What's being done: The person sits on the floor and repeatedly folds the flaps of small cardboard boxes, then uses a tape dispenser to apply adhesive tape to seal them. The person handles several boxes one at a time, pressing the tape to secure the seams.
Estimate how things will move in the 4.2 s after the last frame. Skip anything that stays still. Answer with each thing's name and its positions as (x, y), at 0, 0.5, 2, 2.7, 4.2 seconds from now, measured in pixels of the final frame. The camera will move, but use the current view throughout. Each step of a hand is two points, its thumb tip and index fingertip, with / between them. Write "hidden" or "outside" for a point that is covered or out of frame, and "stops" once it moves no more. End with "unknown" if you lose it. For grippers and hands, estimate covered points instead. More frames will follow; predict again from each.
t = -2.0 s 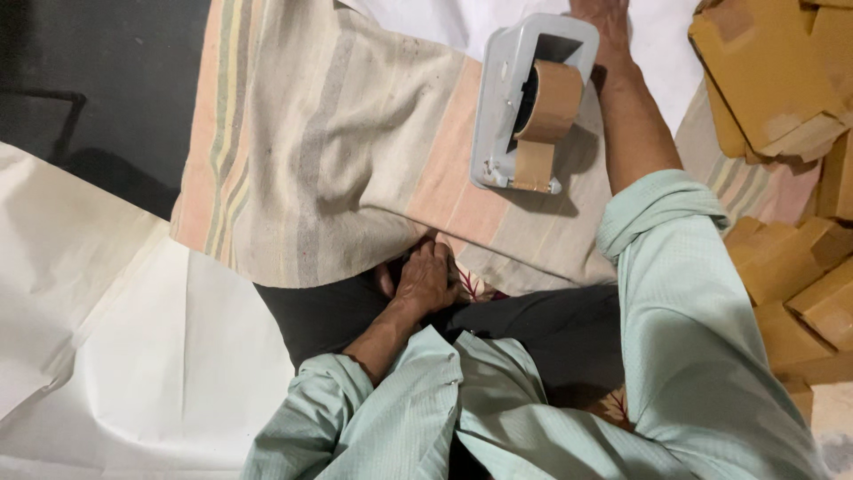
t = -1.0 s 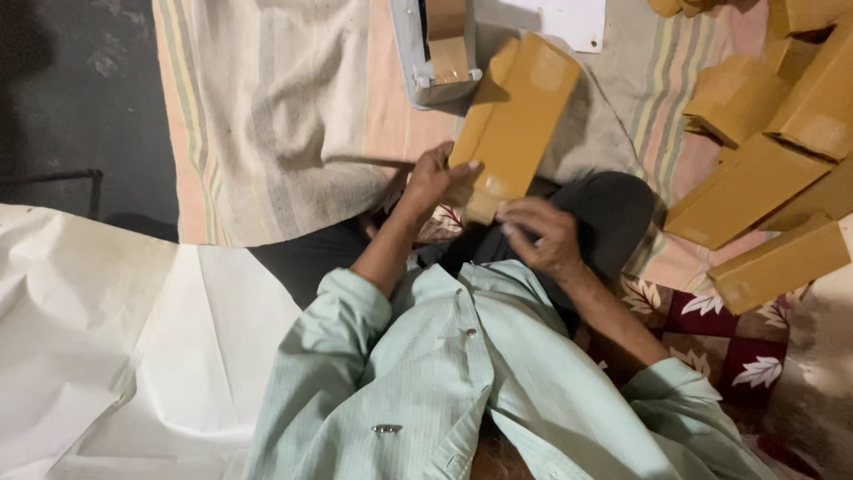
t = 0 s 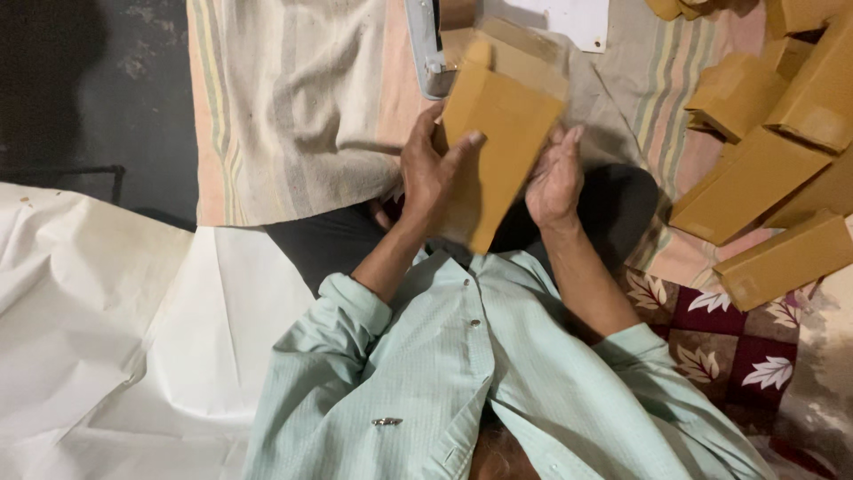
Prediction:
small yellow-brown cardboard box: (496, 140) (463, 161) (479, 192) (479, 202) (470, 161)
left hand: (476, 140)/(442, 104) (459, 131)/(408, 77) (454, 132)/(440, 114) (471, 141)/(472, 138) (465, 106)/(447, 79)
right hand: (568, 132)/(530, 106) (487, 160)/(515, 101) (520, 120)/(504, 123) (511, 133)/(501, 140) (459, 19)/(461, 28)

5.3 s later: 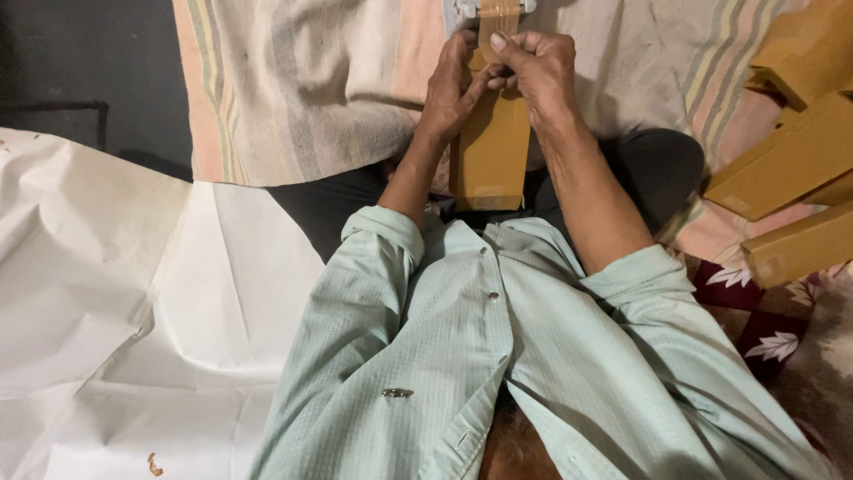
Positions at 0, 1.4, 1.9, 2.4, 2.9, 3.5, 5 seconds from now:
small yellow-brown cardboard box: (490, 140) (500, 149) (516, 156) (520, 156) (514, 156) (503, 157) (486, 163)
strip of brown tape: (498, 29) (521, 114) (536, 129) (529, 143) (510, 150) (499, 153) hidden
left hand: (493, 70)/(478, 41) (497, 114)/(476, 61) (512, 128)/(505, 75) (505, 157)/(542, 109) (496, 169)/(517, 114) (487, 170)/(513, 128) (483, 160)/(494, 110)
right hand: (497, 39)/(496, 54) (519, 92)/(519, 116) (529, 104)/(533, 130) (524, 131)/(530, 143) (504, 151)/(511, 152) (494, 166)/(501, 168) (471, 149)/(490, 120)

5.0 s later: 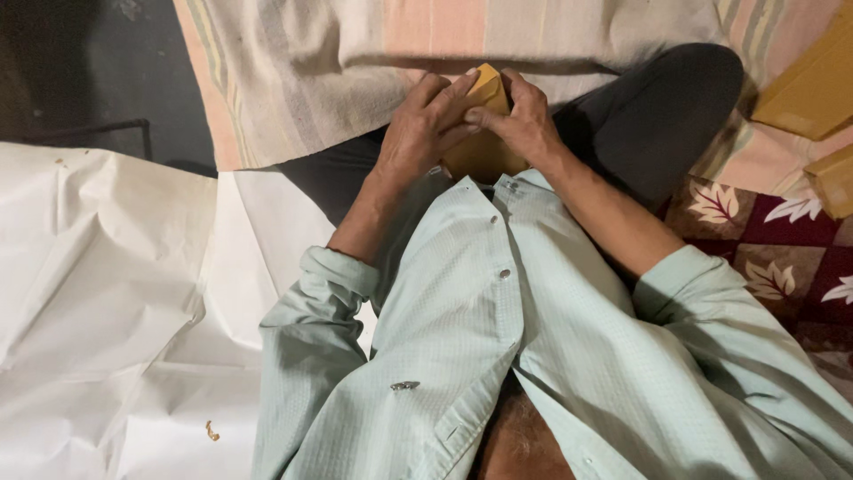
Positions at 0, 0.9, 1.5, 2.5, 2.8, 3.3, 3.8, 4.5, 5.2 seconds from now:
small yellow-brown cardboard box: (481, 129) (481, 66) (482, 58) (503, 100) (515, 89) (513, 102) (516, 105) (512, 109) (489, 108)
left hand: (475, 126)/(473, 68) (421, 53)/(394, 42) (420, 49)/(393, 17) (519, 149)/(441, 53) (538, 142)/(523, 18) (531, 151)/(529, 33) (533, 148)/(529, 38) (533, 155)/(536, 47) (515, 151)/(530, 28)
right hand: (465, 117)/(486, 80) (551, 37)/(560, 14) (548, 30)/outside (567, 92)/(560, 62) (586, 63)/(568, 25) (593, 65)/(570, 48) (604, 71)/(578, 48) (588, 61)/(568, 32) (552, 77)/(540, 40)

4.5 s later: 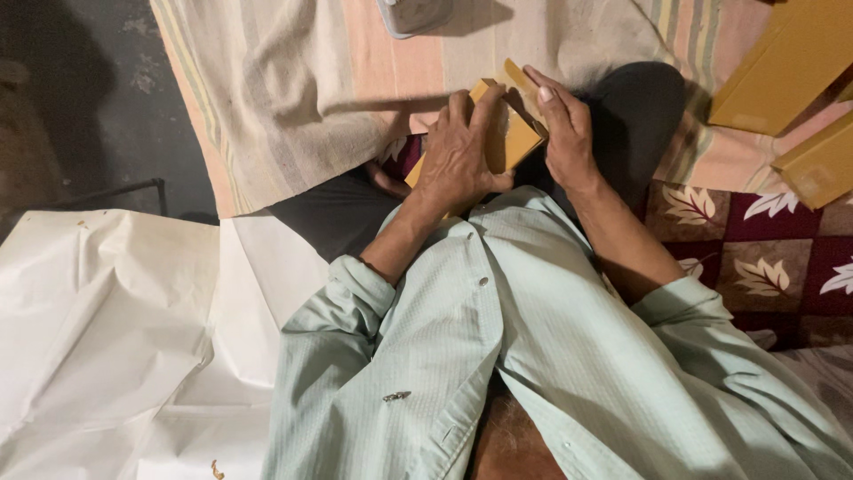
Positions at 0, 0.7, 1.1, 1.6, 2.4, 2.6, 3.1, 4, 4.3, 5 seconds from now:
small yellow-brown cardboard box: (482, 141) (463, 142) (435, 71) (449, 77) (448, 65) (447, 75) (451, 72) (443, 74) (444, 71) (461, 76)
left hand: (507, 180)/(494, 88) (493, 178)/(487, 72) (481, 107)/(451, 16) (395, 80)/(360, 46) (429, 78)/(380, 41) (462, 121)/(392, 43) (464, 112)/(427, 59) (451, 118)/(381, 45) (451, 116)/(404, 46) (410, 61)/(369, 26)
right hand: (542, 95)/(524, 72) (514, 111)/(500, 80) (503, 54)/(505, 9) (512, 46)/(515, 12) (499, 23)/(508, 12) (480, 45)/outside (457, 99)/(483, 22) (456, 98)/(485, 23) (453, 99)/(485, 17) (500, 25)/(507, 25)

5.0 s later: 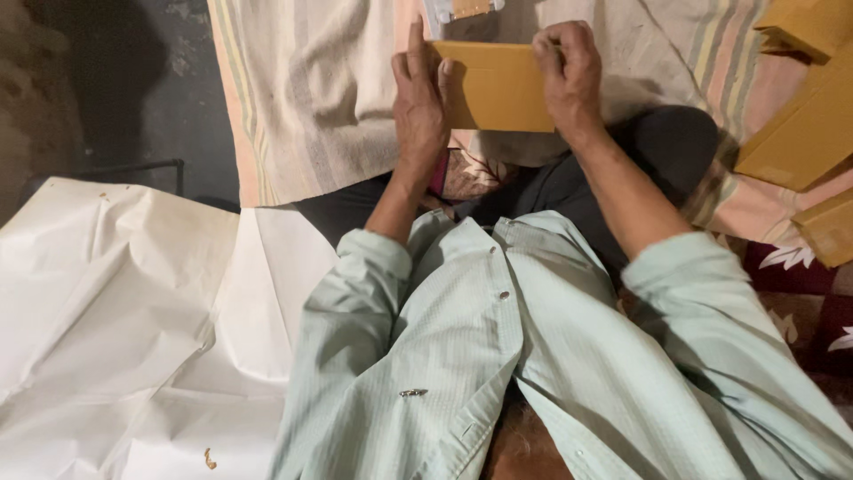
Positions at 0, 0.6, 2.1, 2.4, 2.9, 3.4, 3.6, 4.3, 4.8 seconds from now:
small yellow-brown cardboard box: (496, 87) (494, 78) (496, 76) (503, 84) (497, 76) (484, 82) (479, 81) (468, 86) (469, 82)
left hand: (449, 67)/(413, 29) (482, 123)/(441, 45) (480, 134)/(435, 51) (479, 140)/(440, 55) (482, 137)/(436, 56) (469, 134)/(429, 53) (471, 131)/(429, 52) (483, 129)/(459, 75) (486, 101)/(419, 31)
right hand: (540, 43)/(546, 44) (525, 53)/(558, 8) (530, 56)/(558, 28) (533, 64)/(557, 31) (543, 53)/(566, 18) (515, 62)/(541, 20) (512, 70)/(539, 30) (503, 79)/(518, 37) (499, 78)/(519, 40)

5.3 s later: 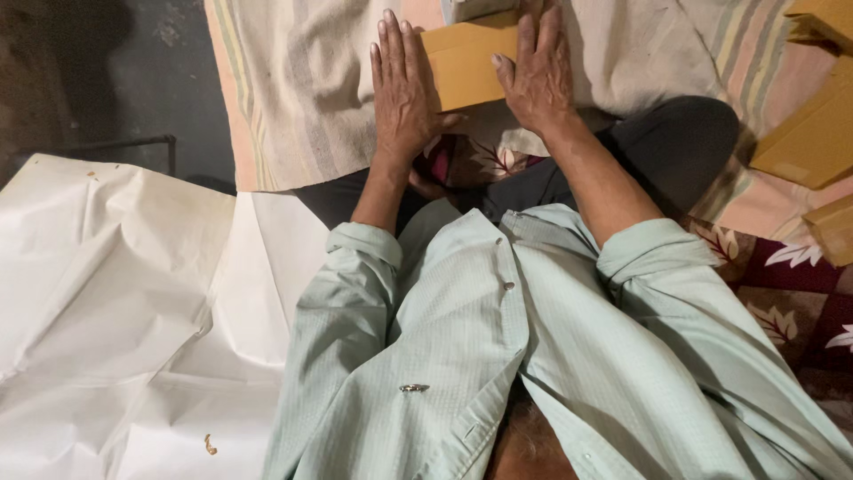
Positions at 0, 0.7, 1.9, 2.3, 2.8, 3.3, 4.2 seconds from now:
small yellow-brown cardboard box: (471, 64) (468, 65) (488, 70) (484, 62) (490, 64) (486, 69) (482, 79)
left hand: (472, 117)/(403, 28) (441, 109)/(407, 41) (452, 56)/(413, 21) (543, 107)/(519, 41) (466, 130)/(417, 16) (452, 123)/(408, 23) (478, 133)/(447, 32)
right hand: (501, 58)/(530, 13) (490, 131)/(524, 36) (537, 25)/(557, 4) (538, 20)/outside (532, 31)/outside (498, 119)/(559, 21) (490, 128)/(515, 25)

